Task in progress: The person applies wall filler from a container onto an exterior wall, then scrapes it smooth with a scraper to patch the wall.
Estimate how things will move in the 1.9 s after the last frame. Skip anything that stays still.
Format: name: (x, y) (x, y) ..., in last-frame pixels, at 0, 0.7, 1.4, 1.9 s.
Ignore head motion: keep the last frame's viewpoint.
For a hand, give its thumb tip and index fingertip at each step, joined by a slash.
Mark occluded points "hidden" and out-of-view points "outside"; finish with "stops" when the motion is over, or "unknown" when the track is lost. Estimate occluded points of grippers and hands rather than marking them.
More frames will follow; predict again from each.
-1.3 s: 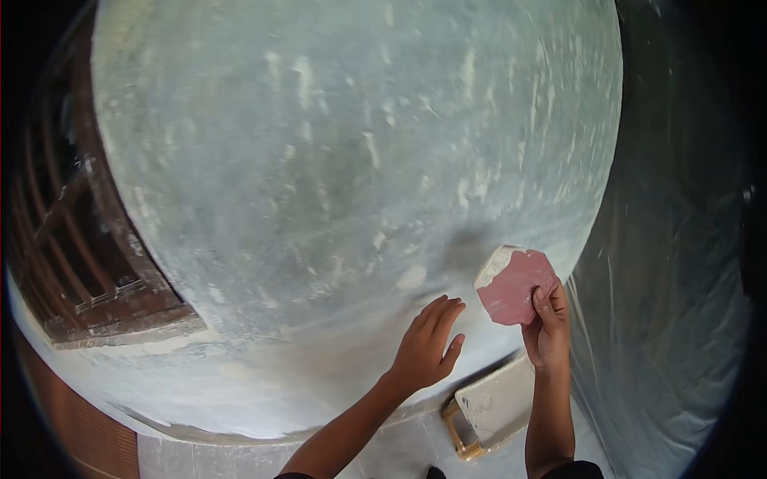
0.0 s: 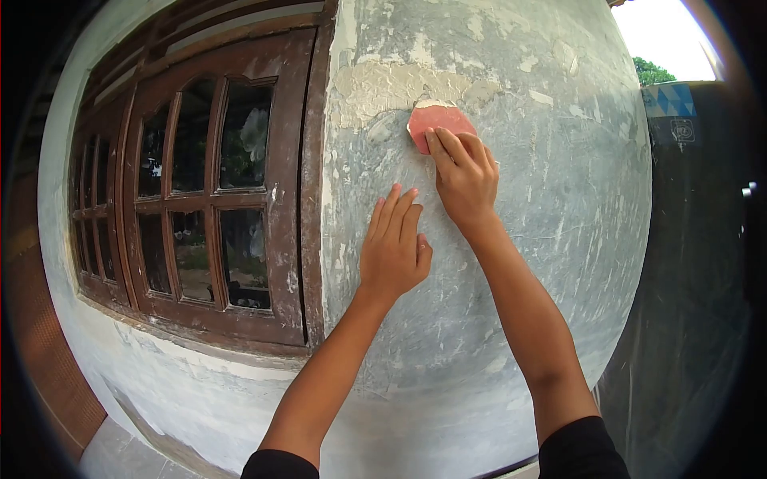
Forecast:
pink plastic scraper: (439, 126) (448, 159) (440, 74) (446, 63)
right hand: (438, 156)/(434, 133) (466, 177)/(453, 159) (447, 58)/(427, 45) (453, 50)/(437, 37)

